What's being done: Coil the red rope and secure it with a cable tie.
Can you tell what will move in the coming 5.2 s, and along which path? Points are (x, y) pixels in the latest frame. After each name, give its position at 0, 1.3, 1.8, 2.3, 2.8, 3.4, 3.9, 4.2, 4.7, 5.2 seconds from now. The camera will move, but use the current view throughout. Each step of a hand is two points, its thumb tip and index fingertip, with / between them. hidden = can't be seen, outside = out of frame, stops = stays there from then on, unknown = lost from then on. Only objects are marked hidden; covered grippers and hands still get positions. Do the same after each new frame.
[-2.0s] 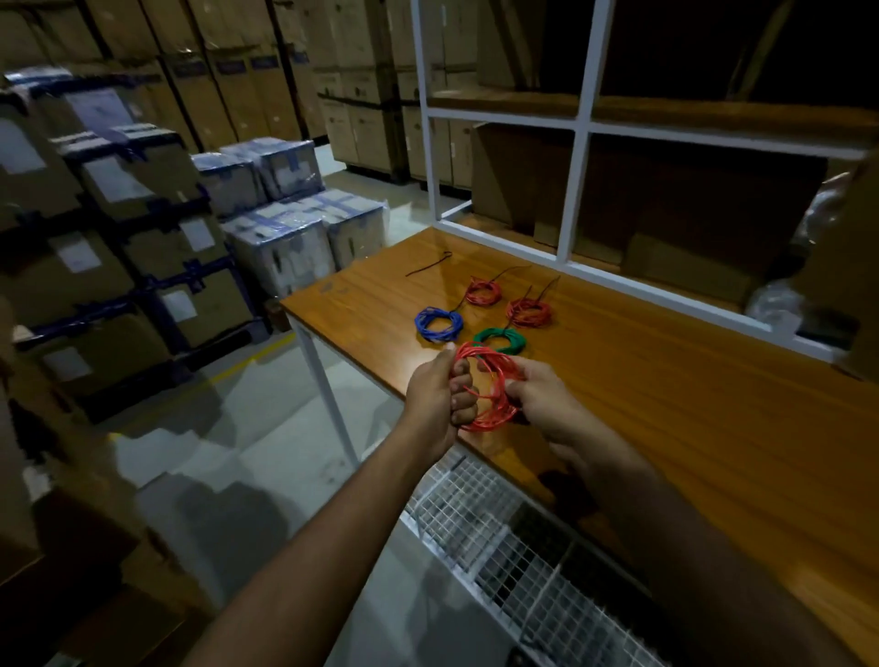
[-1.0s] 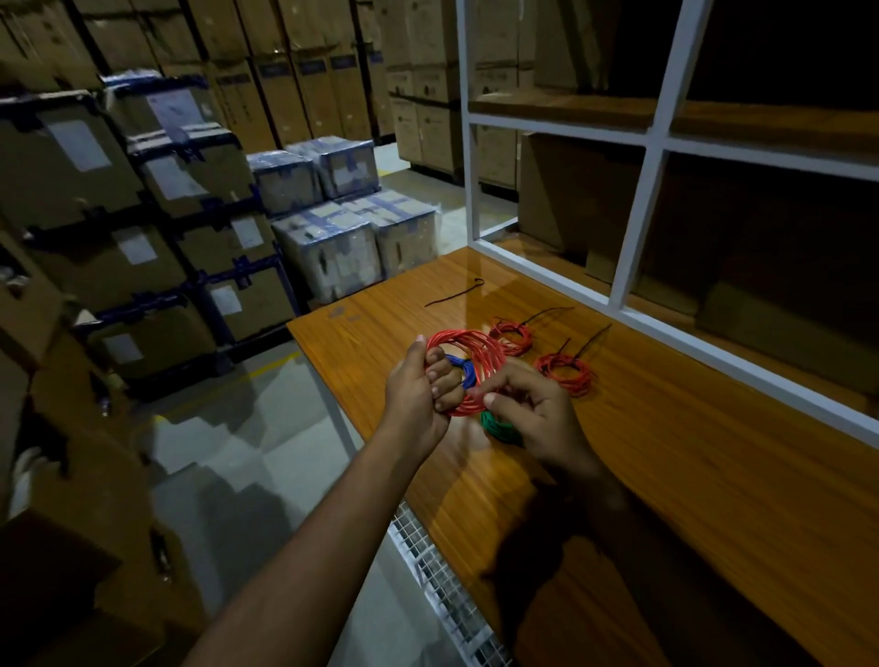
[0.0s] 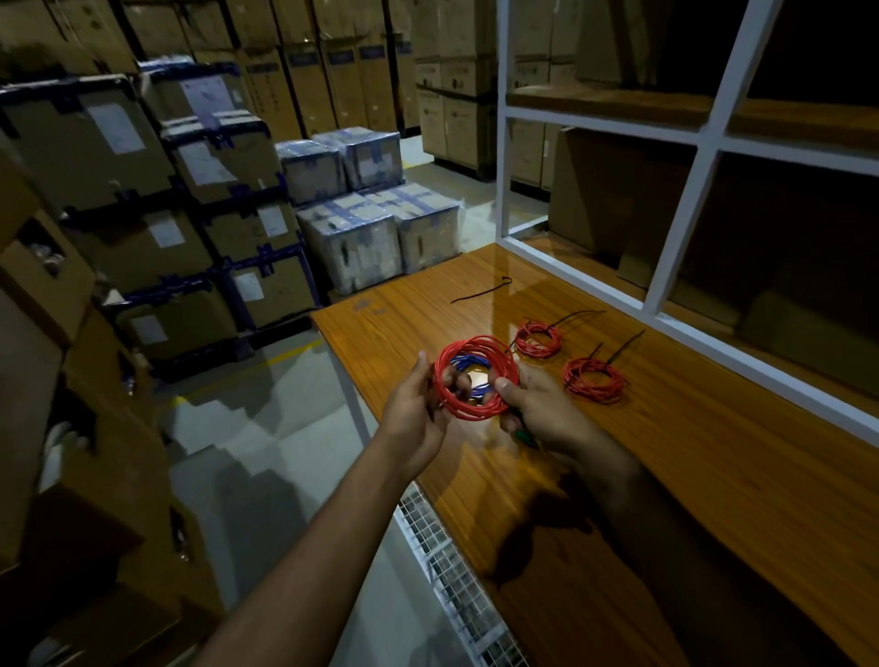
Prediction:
red rope coil: (475, 377) (422, 376) (416, 324) (397, 299) (395, 295) (389, 298) (368, 305) (367, 320) (355, 324) (352, 342)
black cable tie: (482, 292) (482, 292) (482, 292) (482, 292) (481, 316) (412, 283) (390, 293) (361, 328) (342, 321) (335, 326)
left hand: (425, 350)/(455, 382) (409, 343)/(409, 363) (410, 298)/(405, 312) (383, 272)/(387, 286) (382, 272)/(379, 279) (377, 266)/(369, 277) (353, 274)/(361, 278) (360, 287)/(363, 295) (342, 302)/(336, 305) (342, 311)/(343, 315)
right hand: (494, 380)/(480, 380) (441, 328)/(437, 361) (426, 292)/(424, 310) (504, 275)/(515, 282) (493, 288)/(486, 288) (430, 252)/(430, 248) (400, 261)/(403, 260) (360, 283)/(367, 286) (337, 363)/(322, 342) (323, 326)/(327, 327)

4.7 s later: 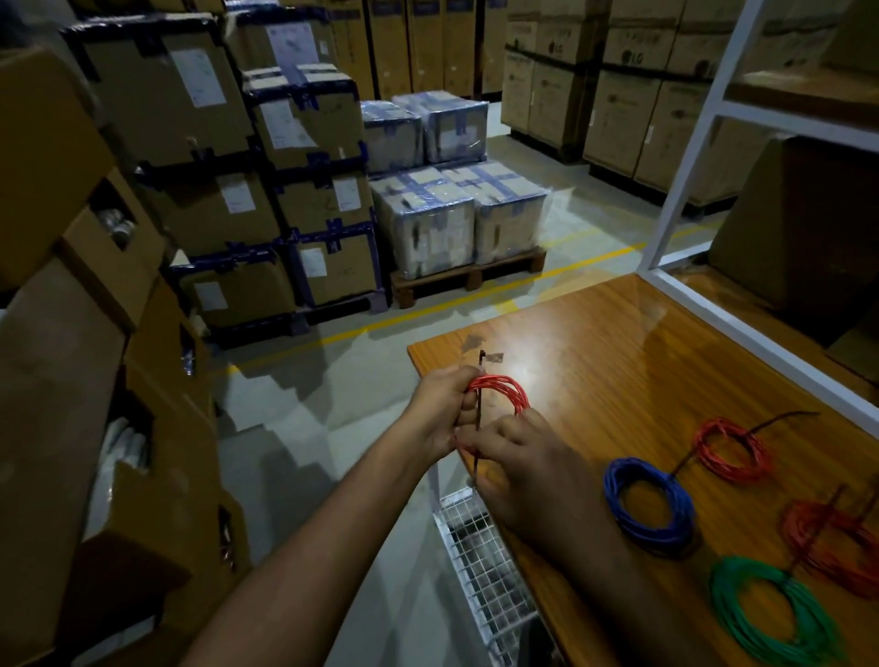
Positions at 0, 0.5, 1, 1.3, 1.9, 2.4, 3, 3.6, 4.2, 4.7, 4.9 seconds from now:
red rope coil: (494, 410) (483, 429) (498, 440) stops
black cable tie: (479, 406) (475, 419) (503, 388) (495, 382) (491, 381) (492, 375) (494, 376) (488, 378) (485, 379) (488, 339) (490, 341)
left hand: (476, 372)/(474, 383) (473, 382)/(474, 388) (480, 387)/(484, 399) (478, 386)/(484, 399) (478, 383)/(482, 398) (479, 379)/(484, 393) stops
right hand: (475, 479)/(459, 449) (487, 459)/(486, 452) (526, 379)/(519, 368) (514, 376)/(511, 374) (507, 374)/(504, 372) (511, 369)/(508, 365) (510, 371)/(507, 367) (490, 363)/(492, 376) (486, 344)/(487, 374) (480, 343)/(484, 353) (484, 328)/(485, 339)

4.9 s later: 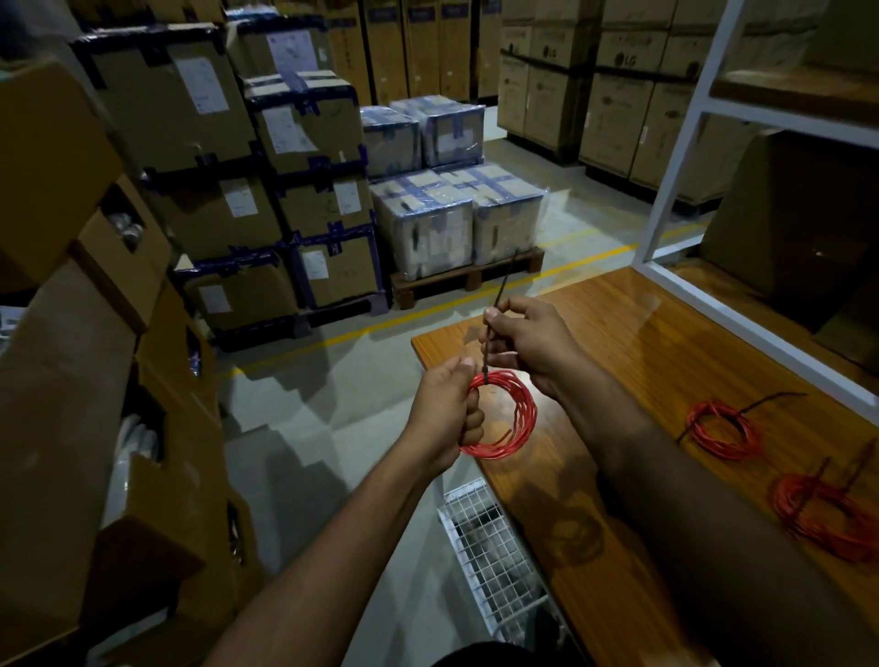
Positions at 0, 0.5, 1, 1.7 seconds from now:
red rope coil: (497, 414) (507, 441) (575, 517) outside
black cable tie: (492, 325) (498, 335) (585, 399) outside
left hand: (468, 358)/(485, 369) (483, 395)/(486, 412) (552, 460)/(555, 479) outside
right hand: (485, 313)/(487, 323) (495, 331)/(495, 341) (586, 408)/(580, 418) outside

